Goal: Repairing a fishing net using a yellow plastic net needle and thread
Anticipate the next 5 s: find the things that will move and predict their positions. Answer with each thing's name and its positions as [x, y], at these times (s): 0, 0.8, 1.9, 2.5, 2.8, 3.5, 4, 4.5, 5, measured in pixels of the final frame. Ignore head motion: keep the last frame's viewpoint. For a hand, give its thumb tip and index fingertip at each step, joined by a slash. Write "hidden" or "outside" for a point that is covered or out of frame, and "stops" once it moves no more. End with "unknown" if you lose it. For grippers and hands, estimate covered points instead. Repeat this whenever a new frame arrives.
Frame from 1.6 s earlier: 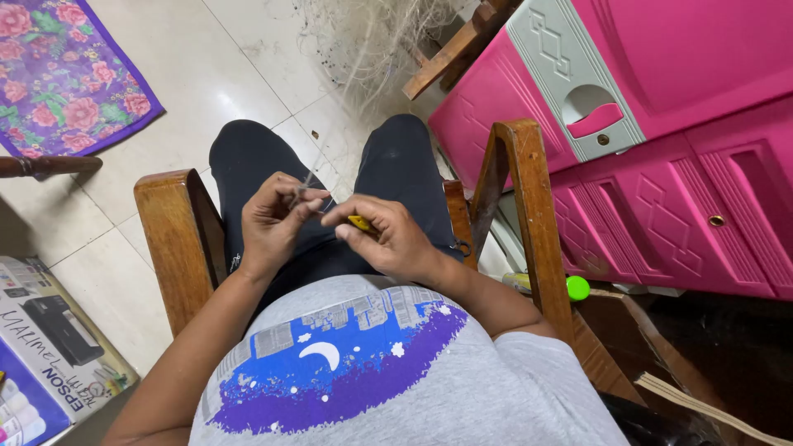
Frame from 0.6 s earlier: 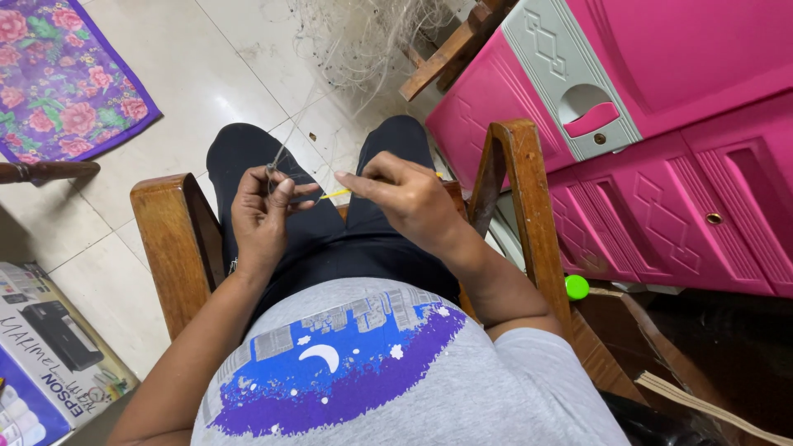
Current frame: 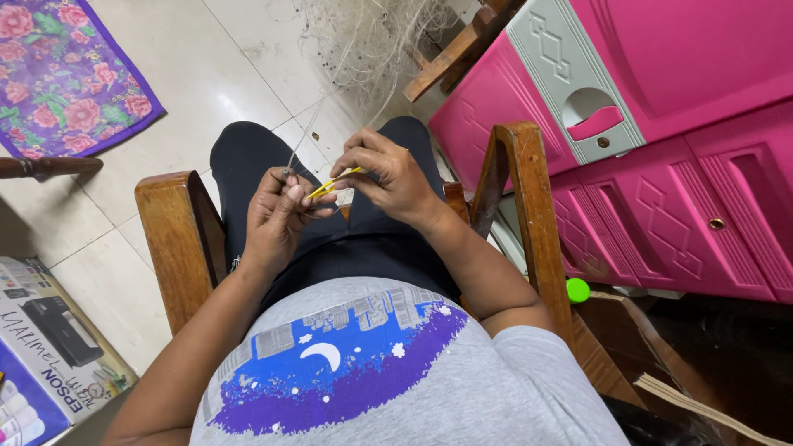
yellow plastic net needle: [349, 175] [363, 234] [460, 232] [439, 253] [435, 245] [347, 195] [344, 249] [351, 252] [348, 263]
translucent nylon fishing net: [369, 56] [372, 56] [369, 53] [374, 51] [376, 53] [373, 58] [373, 56] [375, 44] [380, 32]
left hand: [296, 188]/[296, 182] [311, 187]/[308, 182] [292, 184]/[285, 180] [305, 191]/[290, 184] [304, 193]/[277, 189] [284, 205]/[301, 195] [322, 207]/[306, 196] [296, 204]/[276, 186] [312, 194]/[274, 184]
right hand: [331, 179]/[332, 175] [372, 255]/[366, 249] [439, 235]/[428, 232] [422, 260]/[412, 263] [392, 256]/[383, 255] [333, 192]/[326, 189] [342, 250]/[336, 248] [347, 253]/[339, 252] [348, 271]/[332, 262]

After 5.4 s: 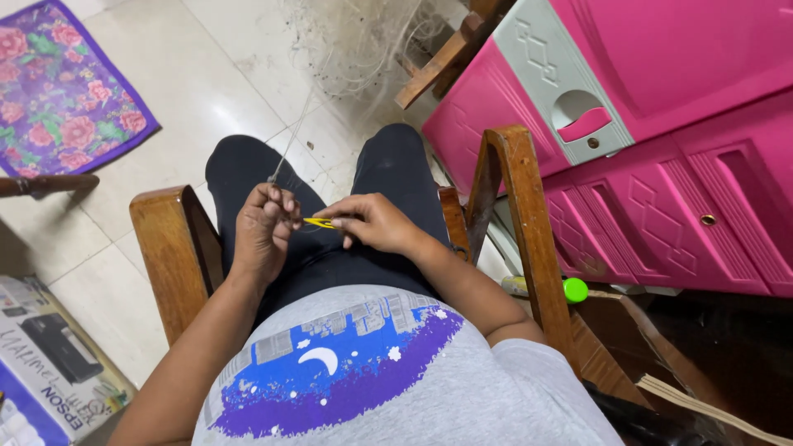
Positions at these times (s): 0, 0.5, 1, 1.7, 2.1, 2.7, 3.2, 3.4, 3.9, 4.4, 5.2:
yellow plastic net needle: [330, 223] [336, 190] [326, 203] [311, 212] [294, 219] [309, 252] [382, 242] [406, 236] [420, 241] [363, 264] [334, 201]
left hand: [274, 203]/[276, 195] [248, 204]/[270, 196] [251, 205]/[284, 199] [235, 207]/[291, 203] [227, 203]/[290, 203] [269, 207]/[280, 190] [268, 202]/[269, 186] [264, 196]/[268, 184] [298, 201]/[299, 196] [256, 197]/[252, 199] [292, 206]/[268, 206]
right hand: [332, 221]/[317, 215] [338, 189]/[335, 178] [324, 198]/[325, 197] [304, 210]/[309, 210] [289, 222]/[292, 213] [302, 267]/[302, 262] [364, 255]/[349, 234] [380, 242]/[370, 239] [383, 241]/[374, 239] [351, 269]/[350, 268] [336, 202]/[352, 170]

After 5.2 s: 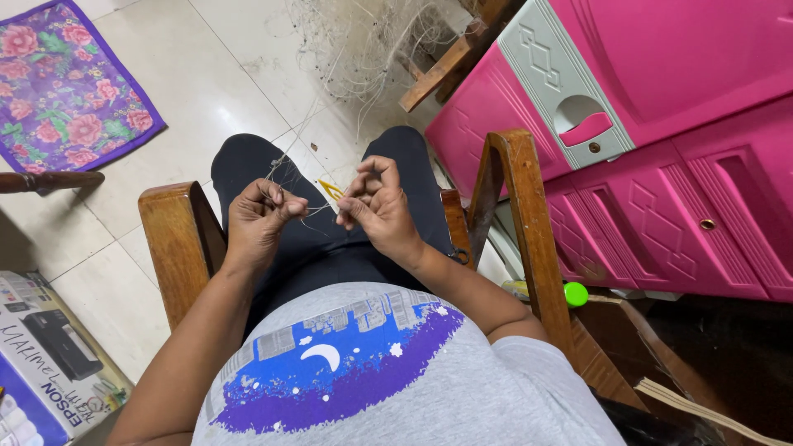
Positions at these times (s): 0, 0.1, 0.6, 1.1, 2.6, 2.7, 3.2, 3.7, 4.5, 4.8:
yellow plastic net needle: [341, 197] [344, 198] [488, 167] [361, 177] [351, 214] [345, 242] [303, 286] [300, 205] [312, 218] [316, 231]
translucent nylon fishing net: [364, 53] [366, 52] [363, 50] [367, 51] [345, 33] [340, 34] [344, 50] [348, 47] [358, 41] [358, 48]
left hand: [299, 201]/[276, 202] [298, 202]/[275, 202] [290, 195]/[263, 199] [306, 211]/[279, 212] [230, 192]/[202, 193] [229, 192]/[199, 192] [287, 242]/[267, 214] [273, 214]/[257, 207] [280, 200]/[259, 201] [318, 215]/[308, 208]
right hand: [343, 198]/[359, 167] [341, 202]/[343, 165] [507, 168]/[509, 166] [356, 178]/[355, 173] [341, 233]/[331, 207] [335, 253]/[317, 238] [292, 299]/[255, 278] [292, 210]/[288, 203] [311, 251]/[314, 253] [322, 193]/[332, 184]

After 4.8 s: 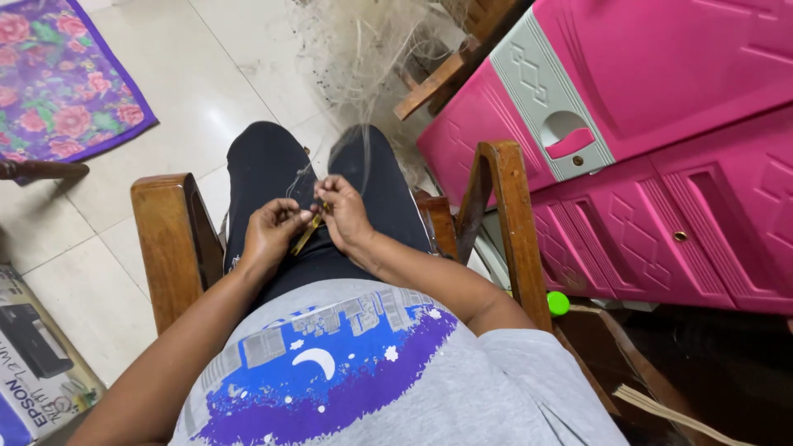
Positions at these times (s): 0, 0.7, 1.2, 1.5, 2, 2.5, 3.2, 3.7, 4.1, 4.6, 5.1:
yellow plastic net needle: [309, 230] [328, 184] [371, 204] [392, 205] [333, 182] [306, 208] [342, 201] [359, 221] [349, 270] [398, 219] [406, 232]
left hand: [311, 215]/[301, 208] [304, 203]/[293, 199] [285, 189]/[268, 190] [274, 185]/[258, 188] [260, 190]/[243, 192] [281, 205]/[263, 205] [272, 187]/[245, 198] [265, 187]/[240, 196] [272, 195]/[248, 202] [254, 194]/[232, 195] [262, 206]/[233, 207]
right hand: [316, 193]/[327, 185] [319, 218]/[329, 201] [360, 219]/[373, 200] [381, 217]/[373, 216] [349, 195]/[332, 175] [322, 205]/[308, 200] [341, 204]/[337, 210] [351, 240]/[346, 200] [347, 269]/[328, 271] [388, 219]/[374, 217] [381, 239]/[371, 244]

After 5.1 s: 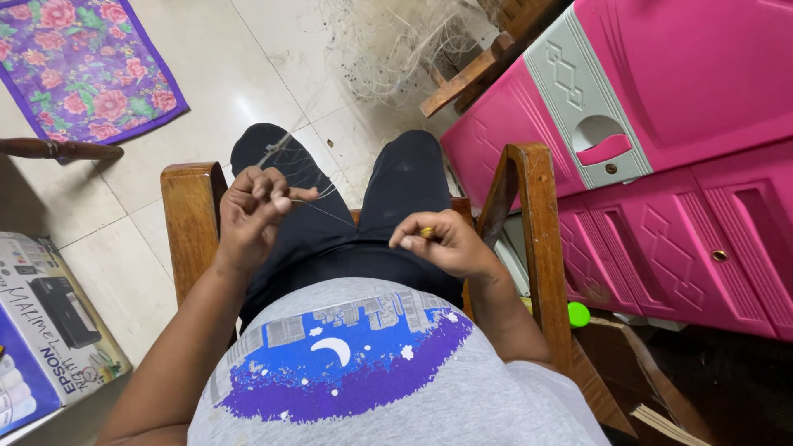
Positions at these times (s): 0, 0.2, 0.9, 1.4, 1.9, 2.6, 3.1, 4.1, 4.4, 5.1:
yellow plastic net needle: [426, 232] [422, 229] [422, 233] [446, 207] [448, 197] [352, 203] [343, 201] [357, 241] [370, 247] [331, 266]
translucent nylon fishing net: [394, 52] [392, 54] [397, 57] [396, 61] [399, 63] [404, 66] [403, 65] [399, 64] stops
left hand: [284, 197]/[255, 197] [308, 208]/[276, 210] [285, 199]/[260, 190] [290, 208]/[273, 194] [284, 192]/[285, 200] [296, 188]/[300, 194] [293, 196]/[302, 204] [293, 188]/[296, 191] [287, 184]/[293, 187] [296, 185]/[298, 191]
right hand: [401, 237]/[390, 243] [380, 245]/[370, 247] [391, 245]/[381, 248] [409, 222]/[401, 222] [412, 213]/[405, 216] [363, 199]/[348, 199] [346, 201]/[343, 201] [358, 253]/[356, 244] [380, 262]/[381, 254] [330, 270]/[308, 263]

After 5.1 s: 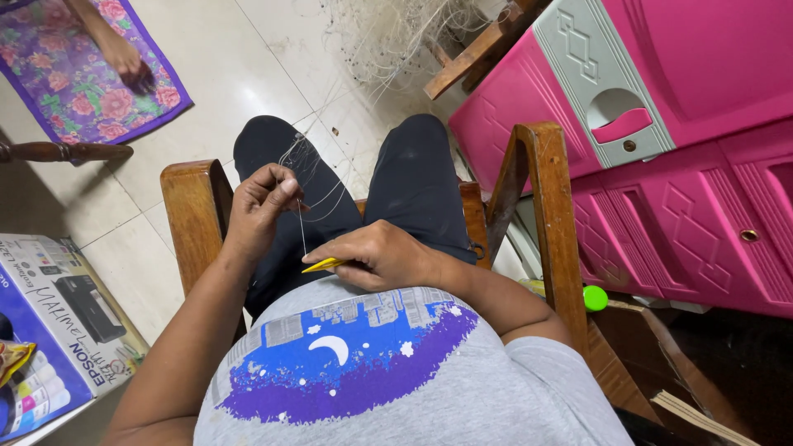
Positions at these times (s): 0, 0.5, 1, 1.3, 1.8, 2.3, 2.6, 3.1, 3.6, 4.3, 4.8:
yellow plastic net needle: [330, 263] [357, 268] [339, 255] [372, 192] [369, 177] [331, 210] [357, 215] [395, 213] [433, 227] [336, 171] [302, 148]
translucent nylon fishing net: [392, 45] [395, 47] [399, 46] [396, 49] [399, 51] [404, 52] [403, 51] [402, 53] [406, 45] [407, 39] [390, 35]
left hand: [294, 179]/[296, 185] [321, 177]/[305, 192] [321, 206]/[308, 190] [310, 191]/[315, 189] [312, 193]/[318, 189] [330, 197]/[338, 191] [332, 185]/[336, 182] [307, 174]/[315, 174] [283, 150]/[287, 155] [315, 143]/[329, 145] [272, 129]/[288, 126]
right hand: [330, 266]/[305, 260] [335, 266]/[320, 270] [336, 273]/[301, 240] [347, 208]/[331, 188] [339, 191]/[345, 177] [333, 211]/[334, 196] [358, 218]/[357, 213] [382, 220]/[376, 192] [404, 230]/[394, 234] [360, 174]/[335, 174] [366, 167]/[359, 162]

